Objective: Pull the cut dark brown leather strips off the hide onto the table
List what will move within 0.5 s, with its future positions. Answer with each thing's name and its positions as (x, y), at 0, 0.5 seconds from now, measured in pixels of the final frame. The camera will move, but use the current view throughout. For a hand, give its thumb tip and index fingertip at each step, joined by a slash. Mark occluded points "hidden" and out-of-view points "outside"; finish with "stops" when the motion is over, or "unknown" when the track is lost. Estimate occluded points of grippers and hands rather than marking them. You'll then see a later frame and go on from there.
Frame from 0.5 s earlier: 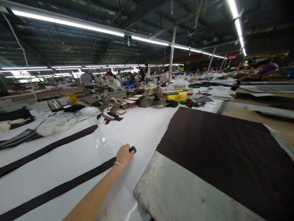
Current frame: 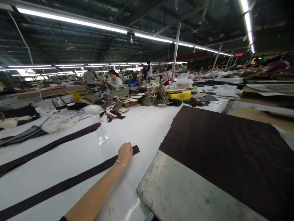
dark brown leather strip: (71, 182) (95, 175)
left hand: (130, 147)/(132, 150) (145, 153)/(145, 158)

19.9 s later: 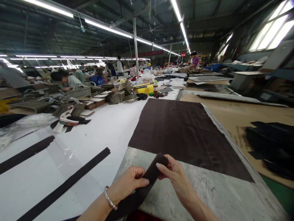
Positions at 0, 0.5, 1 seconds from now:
dark brown leather strip: (136, 198) (126, 189) (111, 173)
left hand: (152, 182)/(143, 185) (136, 180)/(128, 182) (100, 162)/(94, 169)
right hand: (157, 162)/(158, 165) (158, 158)/(158, 163) (167, 163)/(168, 166)

